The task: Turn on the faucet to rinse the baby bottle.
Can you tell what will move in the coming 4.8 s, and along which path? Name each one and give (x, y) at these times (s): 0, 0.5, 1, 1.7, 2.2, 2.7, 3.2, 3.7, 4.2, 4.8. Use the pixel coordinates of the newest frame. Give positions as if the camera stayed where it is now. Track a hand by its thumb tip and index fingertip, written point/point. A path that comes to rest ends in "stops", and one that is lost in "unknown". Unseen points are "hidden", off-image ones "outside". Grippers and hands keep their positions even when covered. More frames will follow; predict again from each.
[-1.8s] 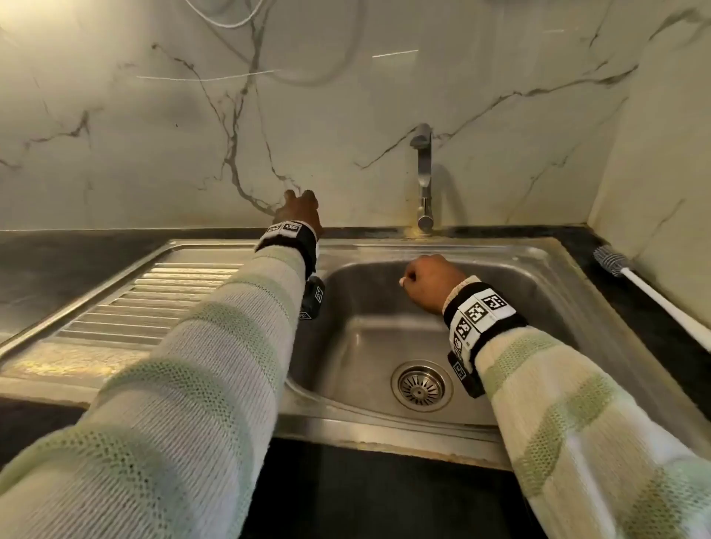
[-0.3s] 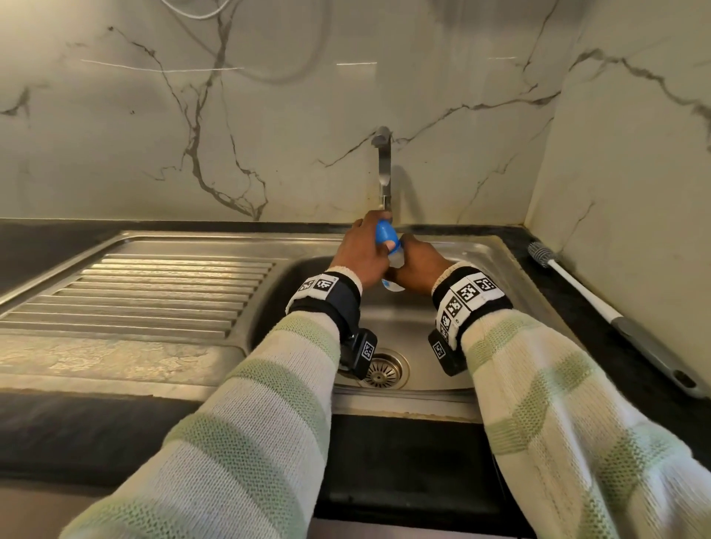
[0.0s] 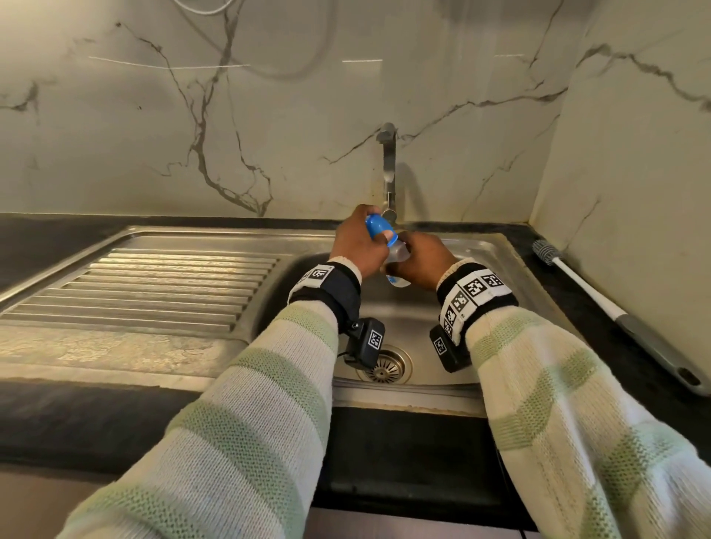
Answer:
clear baby bottle: (397, 264) (411, 284) (405, 284) (399, 288) (395, 273) (397, 271) (393, 274) (396, 275) (410, 284) (426, 305)
blue dome bottle cap: (379, 228) (353, 230) (345, 313) (340, 323) hidden hidden hidden hidden hidden hidden
blue screw ring: (392, 239) (400, 262) (394, 262) (387, 265) (389, 246) (386, 248) (387, 246) (388, 243) (369, 246) (377, 265)
clear bottle nipple: hidden (390, 249) (387, 249) (379, 254) (377, 235) (375, 233) (371, 234) (380, 233) (367, 235) (376, 256)
left hand: (386, 233)/(378, 212) (369, 228)/(351, 215) (345, 322)/(343, 304) (346, 311)/(339, 298) (382, 244)/(377, 236) (398, 227)/(381, 240) (396, 233)/(377, 253) (396, 243)/(390, 244) (386, 247)/(368, 240) (390, 271)/(375, 270)
right hand: (386, 268)/(395, 258) (396, 289)/(409, 270) (390, 287)/(403, 269) (383, 290)/(396, 272) (379, 277)/(385, 264) (384, 277)/(388, 257) (380, 279)/(382, 252) (381, 280)/(384, 261) (406, 292)/(410, 266) (428, 310)/(420, 297)

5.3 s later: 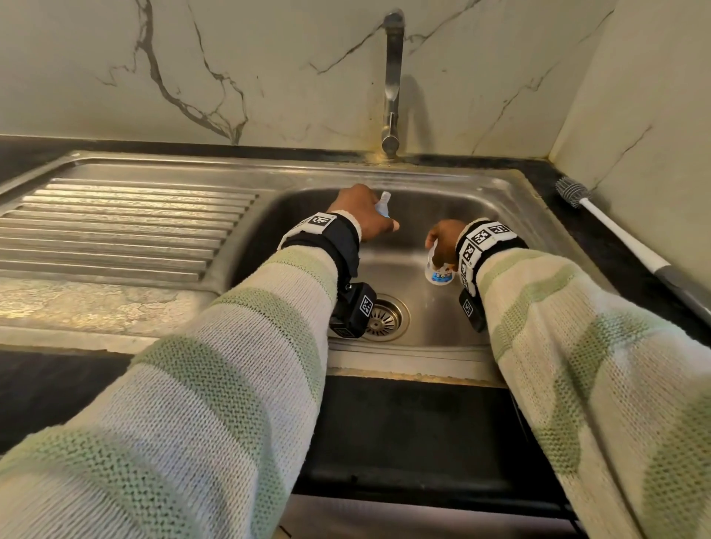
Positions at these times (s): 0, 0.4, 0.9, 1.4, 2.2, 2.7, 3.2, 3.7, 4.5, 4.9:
blue screw ring: (382, 211) (382, 215) (385, 218) (389, 222) (392, 207) (375, 191) hidden hidden (373, 271) (367, 273)
clear bottle nipple: (383, 202) (383, 205) (384, 207) (399, 218) (406, 203) (416, 186) (405, 252) (410, 256) (404, 249) (409, 248)
left hand: (397, 223)/(379, 216) (396, 226)/(377, 220) (397, 229)/(379, 224) (407, 239)/(392, 226) (406, 226)/(400, 214) (383, 219)/(371, 192) (383, 267)/(367, 250) (381, 261)/(368, 242) (370, 278)/(364, 262) (374, 264)/(364, 243)
right hand: (435, 270)/(432, 252) (436, 271)/(430, 252) (433, 273)/(435, 251) (403, 206)/(407, 204) (402, 203)/(400, 205) (412, 196)/(414, 201) (403, 256)/(412, 256) (405, 251)/(415, 251) (400, 247)/(411, 244) (406, 245)/(418, 244)

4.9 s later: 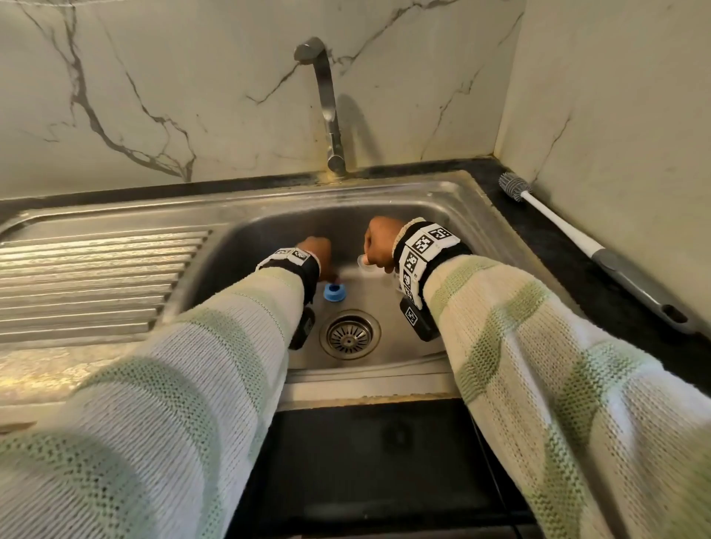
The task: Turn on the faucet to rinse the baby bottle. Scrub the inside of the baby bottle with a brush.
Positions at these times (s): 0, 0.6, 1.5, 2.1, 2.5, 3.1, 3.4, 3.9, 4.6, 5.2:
clear bottle nipple: (364, 262) (363, 277) (363, 287) stops
grey and white bottle brush: (594, 250) (594, 250) (594, 250) (594, 250) (594, 250) (594, 250) (594, 250) (594, 250) (589, 237) (578, 213)
left hand: (336, 281)/(325, 261) (325, 231)/(318, 230) (329, 235)/(322, 232) (329, 236)/(317, 232) (329, 228)/(317, 227) (324, 239)/(325, 238) (333, 244)/(328, 238) (334, 232)/(329, 243) (332, 233)/(326, 250) (333, 233)/(333, 249)
right hand: (362, 259)/(374, 256) (358, 280)/(366, 261) (359, 287)/(363, 271) (356, 223)/(366, 228) (375, 242)/(382, 240) (384, 231)/(385, 230) (379, 254)/(377, 248) (380, 239)/(381, 244) (530, 203)/(558, 195) (541, 203)/(542, 189)

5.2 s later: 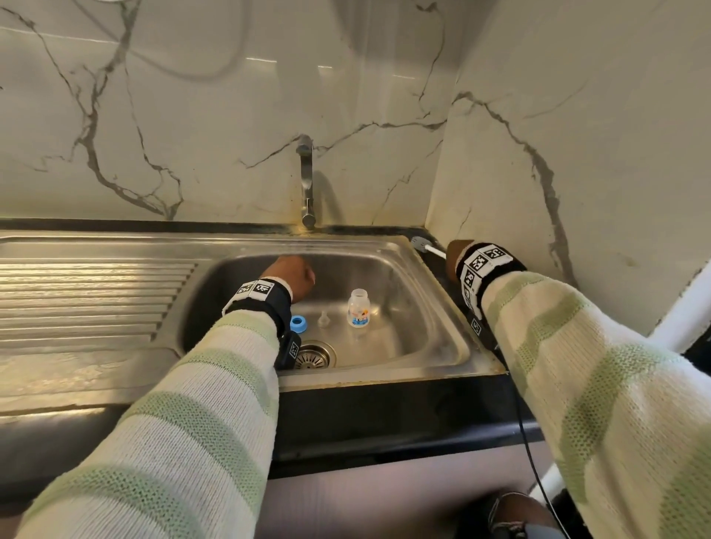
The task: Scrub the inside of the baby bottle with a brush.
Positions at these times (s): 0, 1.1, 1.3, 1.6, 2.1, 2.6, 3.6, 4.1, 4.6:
clear baby bottle: (359, 309) (361, 308) (361, 310) (324, 276) (252, 260) (252, 258) (261, 271) (267, 265) (265, 264)
grey and white bottle brush: (472, 272) (359, 259) (362, 260) (366, 247) (363, 260) (356, 254) (343, 257) (345, 268) (343, 273)
left hand: (308, 274)/(306, 286) (362, 308)/(352, 295) (359, 304)/(352, 294) (332, 268)/(320, 258) (266, 245)/(250, 249) (256, 238)/(246, 251) (249, 242)/(248, 258) (258, 238)/(258, 254) (251, 239)/(250, 255)
right hand: (451, 264)/(452, 256) (351, 263)/(340, 250) (353, 265)/(343, 252) (355, 254)/(346, 238) (346, 262)/(339, 257) (348, 260)/(335, 251) (331, 264)/(314, 257) (335, 270)/(320, 261) (329, 272)/(316, 264)

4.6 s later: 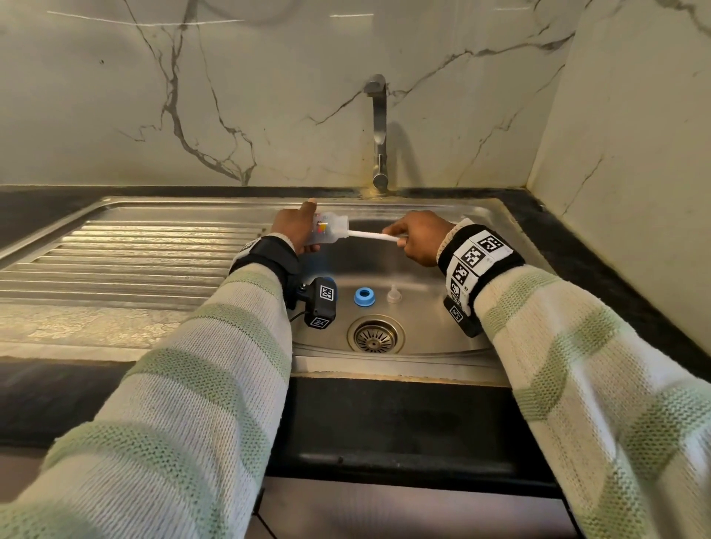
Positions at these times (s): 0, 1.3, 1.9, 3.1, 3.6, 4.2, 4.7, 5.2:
clear baby bottle: (327, 228) (328, 233) (326, 236) (317, 229) (318, 223) (314, 230) (319, 226) (318, 213)
grey and white bottle brush: (417, 241) (426, 235) (422, 244) (421, 208) (423, 213) (423, 202) (428, 222) (429, 227)
left hand: (315, 201)/(315, 219) (311, 207)/(316, 224) (312, 213)/(314, 229) (297, 217)/(303, 234) (295, 202)/(300, 217) (295, 217)/(299, 232) (303, 196)/(306, 217) (296, 191)/(304, 202)
right hand: (400, 239)/(385, 230) (416, 235)/(398, 230) (406, 247)/(388, 239) (423, 220)/(393, 205) (423, 222)/(399, 209) (421, 214)/(396, 203) (416, 225)/(402, 218) (415, 221)/(411, 239)

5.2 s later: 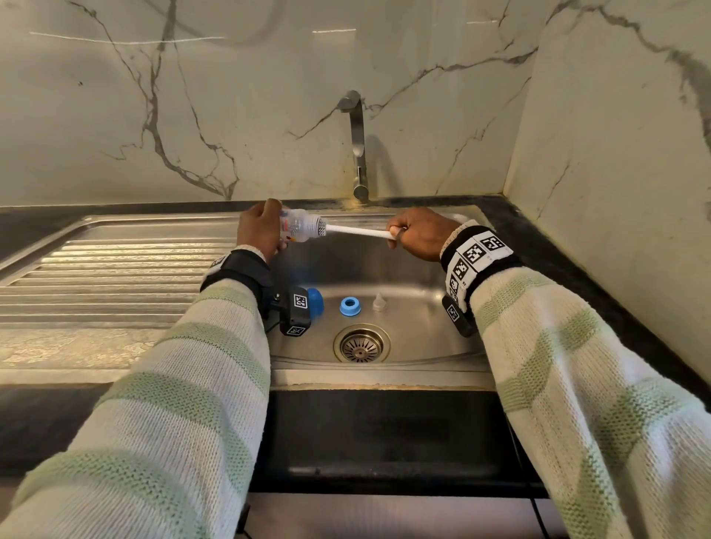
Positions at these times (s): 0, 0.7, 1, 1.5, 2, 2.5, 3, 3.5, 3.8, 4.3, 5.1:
clear baby bottle: (299, 226) (292, 224) (299, 229) (299, 220) (304, 225) (305, 226) (301, 222) (309, 222) (309, 225) (310, 219) (313, 234)
left hand: (276, 205)/(285, 215) (272, 204)/(283, 218) (282, 206)/(290, 223) (278, 203)/(292, 214) (285, 195)/(293, 214) (290, 199)/(303, 213) (294, 206)/(298, 209) (295, 200)/(300, 215) (286, 200)/(308, 229) (295, 197)/(305, 204) (296, 199)/(306, 228)
right hand: (393, 230)/(390, 247) (399, 228)/(408, 247) (394, 231)/(391, 237) (394, 225)/(393, 236) (392, 228)/(392, 229) (392, 232)/(404, 250) (390, 228)/(400, 251) (392, 229)/(397, 240) (390, 233)/(402, 246) (392, 222)/(406, 240) (385, 235)/(390, 240)

